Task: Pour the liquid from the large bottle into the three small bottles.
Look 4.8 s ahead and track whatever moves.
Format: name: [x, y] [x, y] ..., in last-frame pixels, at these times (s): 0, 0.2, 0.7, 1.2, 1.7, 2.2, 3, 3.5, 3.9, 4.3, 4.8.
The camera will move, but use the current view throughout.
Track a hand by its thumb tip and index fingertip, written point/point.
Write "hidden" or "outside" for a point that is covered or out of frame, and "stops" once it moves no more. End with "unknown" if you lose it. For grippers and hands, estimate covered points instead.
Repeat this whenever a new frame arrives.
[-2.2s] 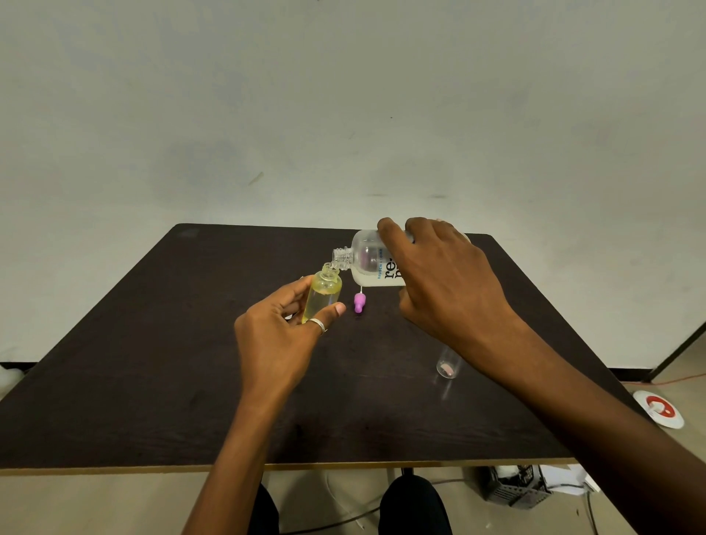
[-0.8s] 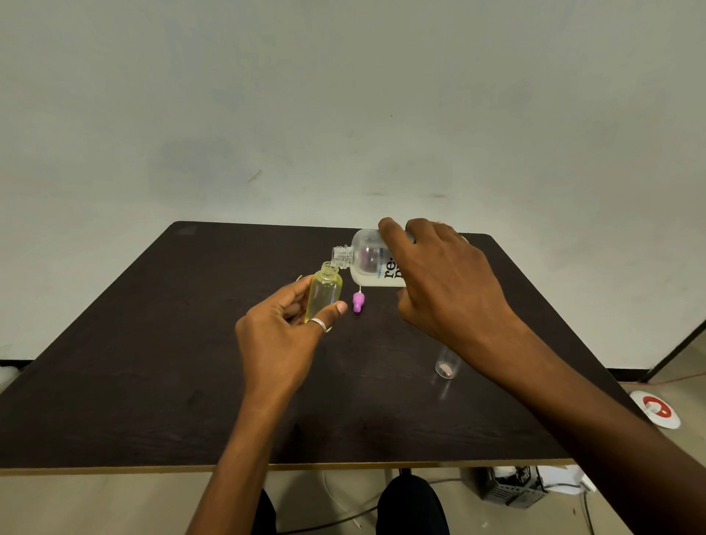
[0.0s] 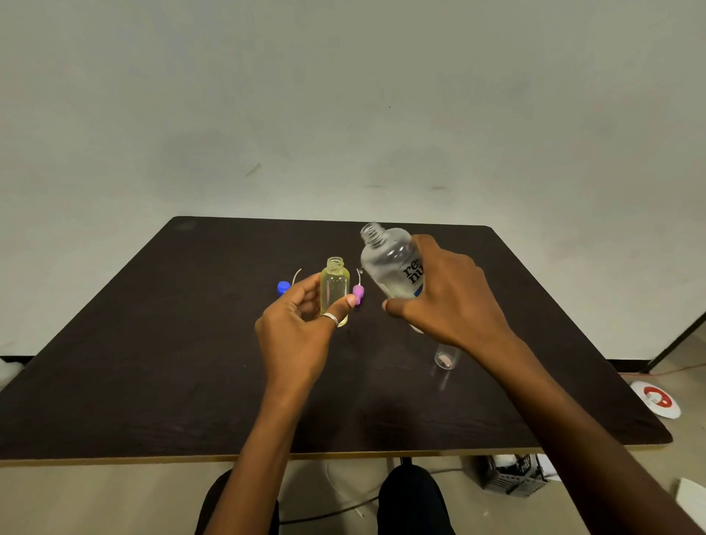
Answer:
large clear bottle with label: [399, 271] [425, 270] [446, 268] [452, 268] [468, 268] [501, 277] [454, 271] [435, 265] [432, 262] [431, 259] [430, 255]
small yellow bottle: [334, 290] [347, 313] [352, 331] [352, 331] [354, 340] stops
small clear bottle: [448, 354] [448, 354] [448, 354] [448, 354] [448, 354] [448, 354] [387, 278] [371, 277] [367, 277] stops
left hand: [356, 300]/[329, 274] [363, 325]/[340, 301] [366, 339]/[344, 318] [368, 342]/[343, 319] [393, 383]/[361, 350] [468, 358]/[442, 319] [405, 297]/[380, 257] [389, 293]/[358, 253] [386, 292]/[356, 254] stops
right hand: [384, 297]/[405, 248] [399, 293]/[426, 244] [416, 286]/[445, 242] [422, 285]/[452, 242] [437, 284]/[468, 241] [471, 294]/[501, 250] [442, 302]/[458, 247] [439, 296]/[442, 236] [442, 293]/[438, 231] [448, 286]/[437, 228] [450, 283]/[437, 224]

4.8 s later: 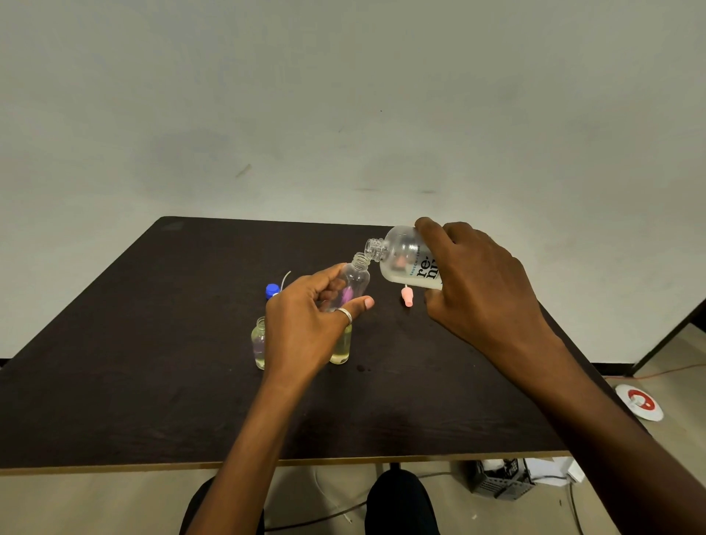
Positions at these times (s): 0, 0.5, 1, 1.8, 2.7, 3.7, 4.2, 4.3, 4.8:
small clear bottle: [351, 282] [349, 284] [347, 285] [345, 287] [341, 288] stops
right hand: [438, 287]/[425, 228] [443, 282]/[423, 223] [445, 279]/[421, 222] [444, 277]/[418, 221] [443, 276]/[415, 220] stops

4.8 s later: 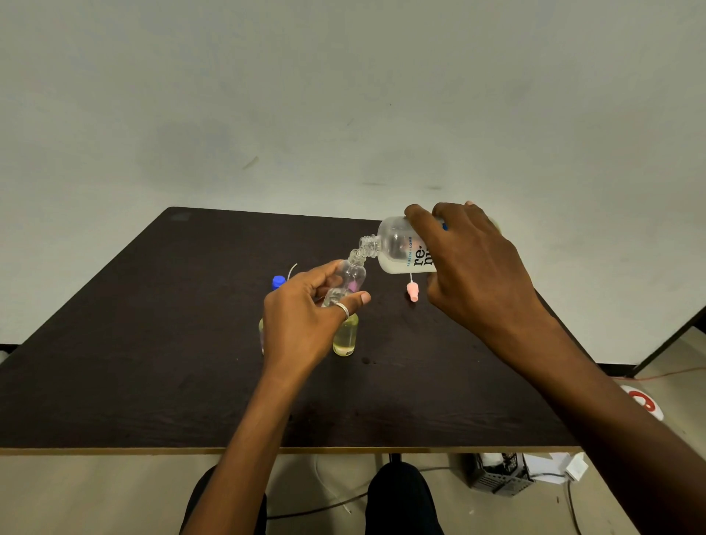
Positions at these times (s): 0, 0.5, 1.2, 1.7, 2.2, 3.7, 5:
right hand: [449, 270]/[422, 213] [450, 269]/[420, 212] [448, 270]/[420, 212] [447, 267]/[419, 213] [447, 265]/[418, 209] [439, 267]/[412, 207] [427, 278]/[411, 217]

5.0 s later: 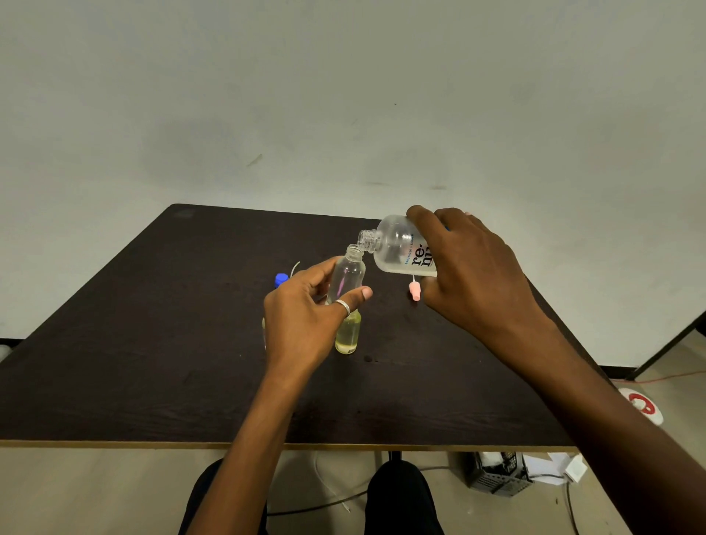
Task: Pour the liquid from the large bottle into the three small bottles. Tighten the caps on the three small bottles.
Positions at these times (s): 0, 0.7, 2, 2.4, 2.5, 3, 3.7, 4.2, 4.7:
large clear bottle with label: [413, 247] [424, 288] [482, 301] [480, 311] [481, 314] [481, 316] [480, 310] stops
small clear bottle: [346, 276] [362, 284] [402, 328] [401, 329] [401, 328] [402, 329] [398, 339] stops
left hand: [367, 288]/[341, 251] [381, 296]/[361, 263] [419, 341]/[400, 317] [418, 342]/[399, 317] [418, 342]/[398, 316] [418, 343]/[386, 312] [347, 369]/[331, 353] [298, 332]/[256, 300] [299, 332]/[277, 310]
right hand: [431, 277]/[416, 216] [402, 311]/[425, 258] [452, 310]/[492, 282] [450, 318]/[492, 295] [450, 320]/[493, 296] [450, 335]/[500, 302] [430, 371]/[439, 368] [338, 290]/[340, 284] [306, 278]/[280, 277]

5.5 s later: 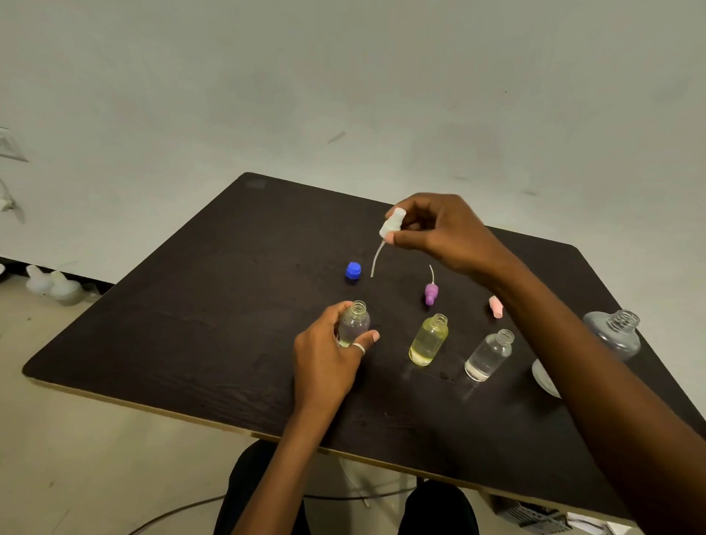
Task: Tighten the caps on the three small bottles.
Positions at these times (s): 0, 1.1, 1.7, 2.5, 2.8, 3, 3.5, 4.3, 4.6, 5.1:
white spray cap: [392, 225] [362, 294] [358, 300] [362, 294] [359, 299] [361, 294] [361, 295] [358, 298] stops
left hand: [376, 333]/[352, 303] [375, 334]/[350, 302] [376, 334]/[352, 302] [376, 334]/[352, 302] [376, 333]/[351, 303] [376, 333]/[351, 303] [376, 333]/[353, 304] [376, 335]/[353, 304] [374, 333]/[352, 312] [370, 336]/[354, 322]
right hand: [390, 239]/[390, 222] [366, 305]/[354, 294] [361, 311]/[352, 298] [336, 304]/[363, 296] [352, 304]/[359, 301] [342, 303]/[366, 297] [343, 306]/[367, 302] [352, 306]/[359, 302] [342, 298]/[382, 304] [339, 290]/[377, 302]

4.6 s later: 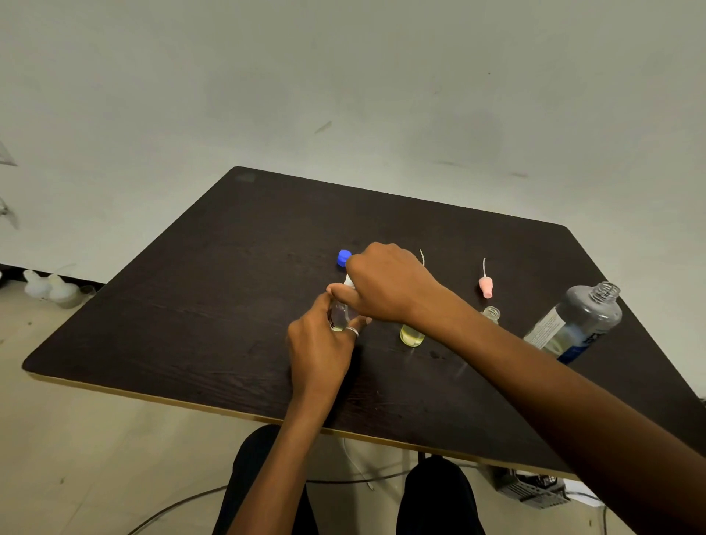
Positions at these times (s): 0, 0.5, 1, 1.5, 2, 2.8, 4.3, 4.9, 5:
small yellow bottle: [414, 333] [414, 333] [414, 333] [414, 333] [423, 318] [416, 325] stops
purple spray cap: hidden [426, 275] [426, 275] [426, 275] [426, 275] [451, 230] [424, 300] stops
left hand: [364, 316]/[342, 296] [361, 319]/[344, 306] [374, 325]/[318, 287] [443, 335]/[407, 289] [439, 330]/[422, 300] stops
right hand: [330, 282]/[369, 286] [327, 275]/[364, 285] [361, 228]/[416, 266] [444, 253]/[444, 261] [439, 272]/[419, 268] [448, 241]/[440, 225] [426, 306]/[416, 302] [417, 311]/[420, 304] [409, 310]/[429, 304]

